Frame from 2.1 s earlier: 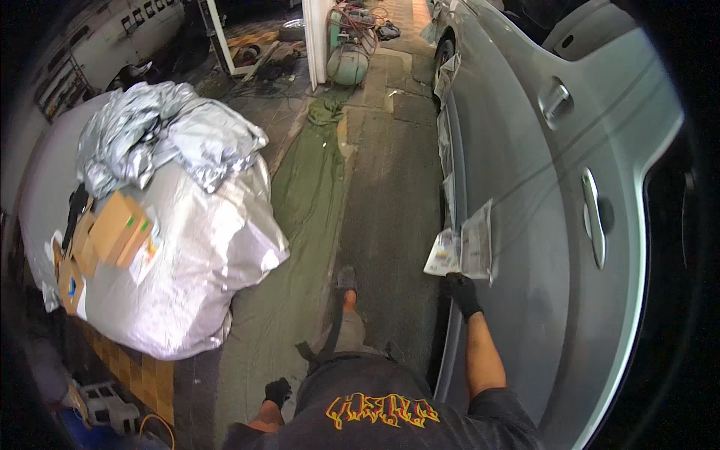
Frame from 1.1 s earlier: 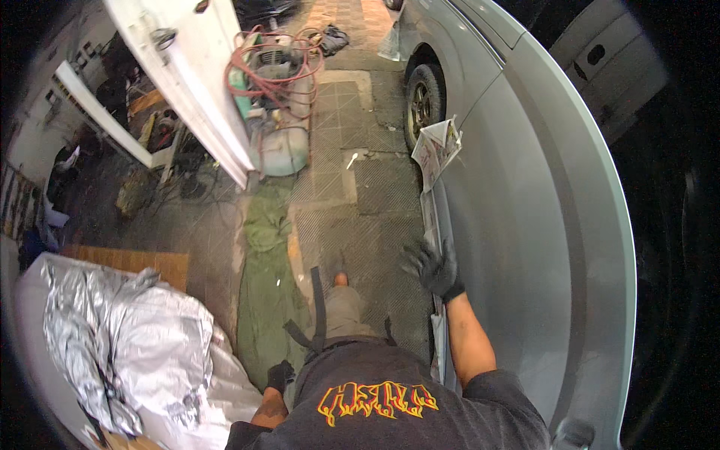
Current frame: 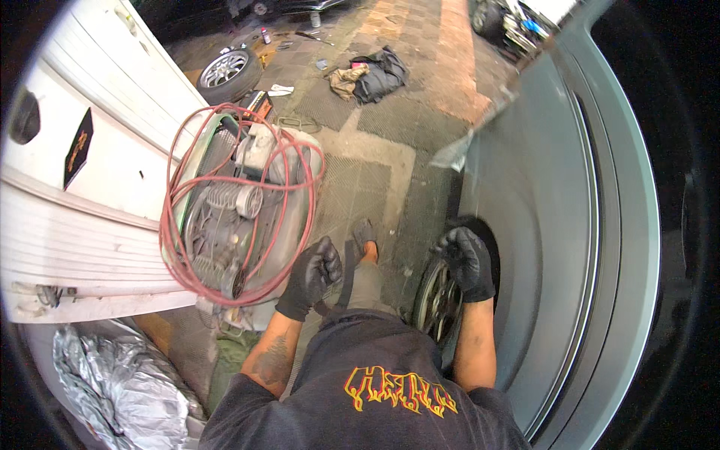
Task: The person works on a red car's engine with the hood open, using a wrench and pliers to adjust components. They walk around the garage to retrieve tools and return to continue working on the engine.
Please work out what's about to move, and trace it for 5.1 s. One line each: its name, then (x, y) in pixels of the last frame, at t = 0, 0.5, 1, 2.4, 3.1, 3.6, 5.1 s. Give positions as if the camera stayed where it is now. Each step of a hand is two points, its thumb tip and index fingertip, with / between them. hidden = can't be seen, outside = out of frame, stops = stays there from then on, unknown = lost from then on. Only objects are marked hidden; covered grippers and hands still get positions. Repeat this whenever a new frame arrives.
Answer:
left hand: (312, 239)/(329, 255) (318, 111)/(324, 123) (292, 106)/(300, 114) (261, 176)/(262, 180) (304, 146)/(306, 149) (255, 109)/(258, 114) outside
right hand: (464, 235)/(452, 234) (462, 169)/(462, 169) (386, 52)/(386, 55) (344, 27)/(351, 27) (321, 44)/(325, 45) (277, 55)/(279, 63) outside

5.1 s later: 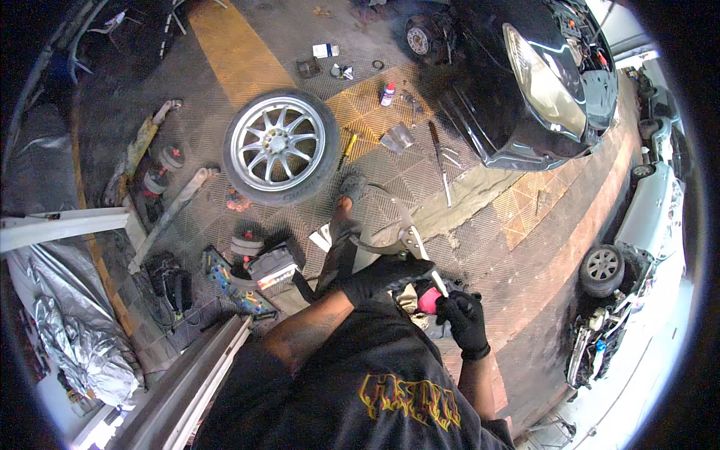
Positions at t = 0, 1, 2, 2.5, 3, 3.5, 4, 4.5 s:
curved-jaw oil filter pliers: (413, 243) (404, 113) (588, 205) (626, 218) (638, 191) (640, 164) (641, 151) (636, 199)
left hand: (416, 282)/(429, 266) (398, 145)/(392, 150) (574, 217)/(564, 221) (628, 228)/(623, 233) (637, 201)/(635, 201) (640, 170)/(639, 175) (647, 157)/(644, 156) (642, 194)/(638, 193)
right hand: (441, 311)/(439, 305) (430, 190)/(414, 190) (590, 259)/(591, 261) (623, 247)/(623, 249) (639, 216)/(639, 214) (647, 185)/(644, 184) (643, 164)/(642, 160) (639, 191)/(635, 187)

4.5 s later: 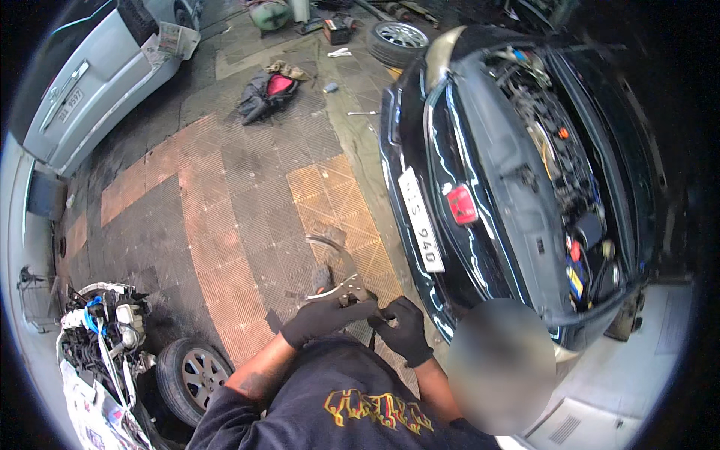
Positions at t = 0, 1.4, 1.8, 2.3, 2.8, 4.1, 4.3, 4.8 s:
curved-jaw oil filter pliers: (353, 288) (306, 1) outside (358, 11) (356, 11) (363, 15) (371, 11) (398, 1)
left hand: (367, 310)/(369, 299) (316, 4)/(319, 11) (346, 1)/(346, 5) (357, 15)/(358, 19) (357, 14)/(356, 18) (358, 16)/(357, 19) (368, 12)/(368, 15) (390, 0)/(386, 5)
right hand: (371, 319)/(381, 315) (333, 5)/(334, 7) (357, 5)/(357, 10) (374, 13)/(372, 17) (368, 14)/(365, 18) (372, 19)/(370, 22) (369, 16)/(368, 19) outside/(372, 1)

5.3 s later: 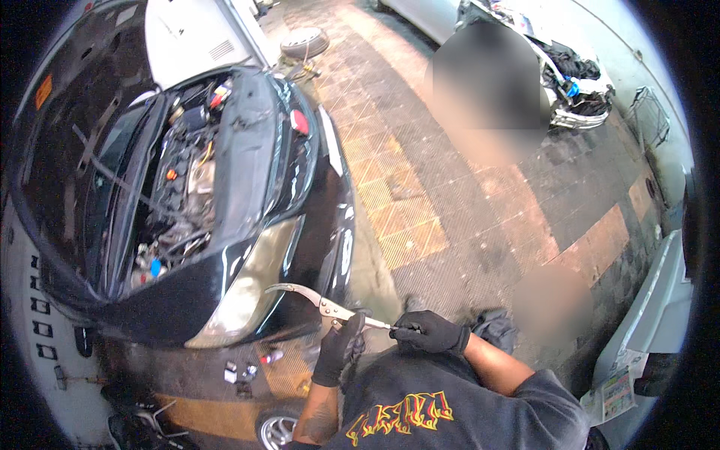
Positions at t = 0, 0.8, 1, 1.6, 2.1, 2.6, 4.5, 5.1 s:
curved-jaw oil filter pliers: (332, 309) (420, 71) (416, 44) (361, 109) (342, 50) (337, 29) (284, 7) (285, 1)
left hand: (351, 319)/(359, 319) (424, 76)/(428, 79) (418, 45)/(425, 46) (367, 109)/(371, 110) (347, 50)/(348, 52) (342, 28)/(343, 29) (283, 7)/(285, 5) (255, 37)/(257, 37)
right hand: (401, 340)/(392, 332) (434, 74)/(429, 84) (453, 55)/(450, 56) (420, 16)/(420, 20) (433, 48)/(436, 53) (381, 1)/(382, 2) (262, 17)/(263, 18) (252, 48)/(253, 48)

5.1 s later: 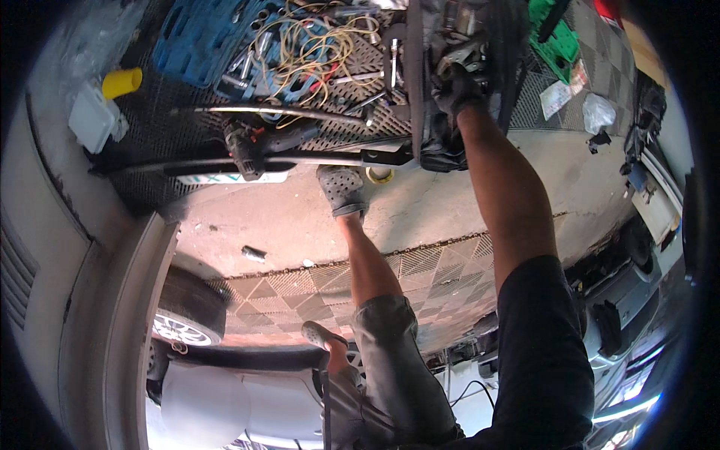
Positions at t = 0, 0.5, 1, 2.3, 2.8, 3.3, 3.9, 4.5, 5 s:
curved-jaw oil filter pliers: (274, 425) (321, 434) (296, 449) (216, 437) (202, 394) (180, 373) (124, 367) (108, 364) (87, 358)
silver locking pliers with red lever: (456, 58) (378, 199) outside (189, 442) (142, 407) (122, 389) (100, 373) (88, 363) (79, 353)
left hand: (359, 176)/(354, 184) (319, 422)/(320, 422) outside/(299, 445) (217, 440)/(213, 433) (196, 393)/(202, 391) (177, 373)/(180, 371) (122, 367)/(124, 365) (105, 362)/(106, 361) (86, 357)/(86, 356)
right hand: (450, 61)/(442, 63) (399, 238)/(399, 245) outside (196, 443)/(195, 441) (145, 408)/(148, 407) (125, 391)/(127, 388) (102, 376)/(104, 373) (90, 365)/(91, 363) (81, 356)/(82, 353)

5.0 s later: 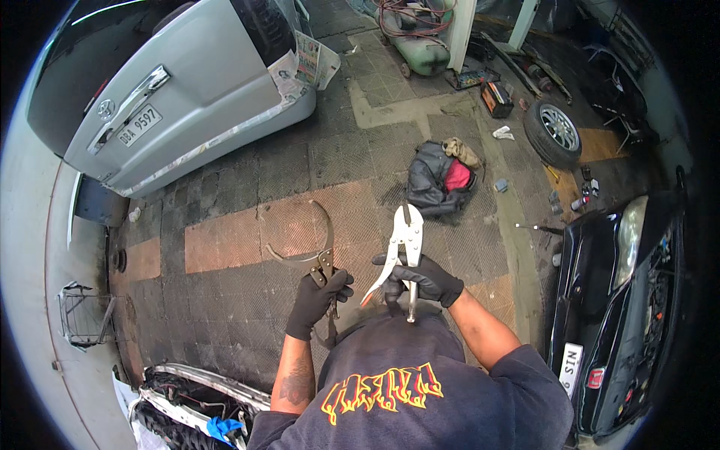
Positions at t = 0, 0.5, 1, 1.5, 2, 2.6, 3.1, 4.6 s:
curved-jaw oil filter pliers: (323, 268) (314, 105) (346, 23) outside outside outside outside outside
silver locking pliers with red lever: (403, 250) (355, 99) (359, 26) outside outside outside outside outside
left hand: (341, 272)/(346, 278) (326, 105)/(330, 113) (356, 27)/(358, 25) outside outside outside outside outside
right hand: (394, 272)/(377, 262) (352, 105)/(347, 114) (356, 25)/(355, 31) outside/(359, 2) outside outside outside outside

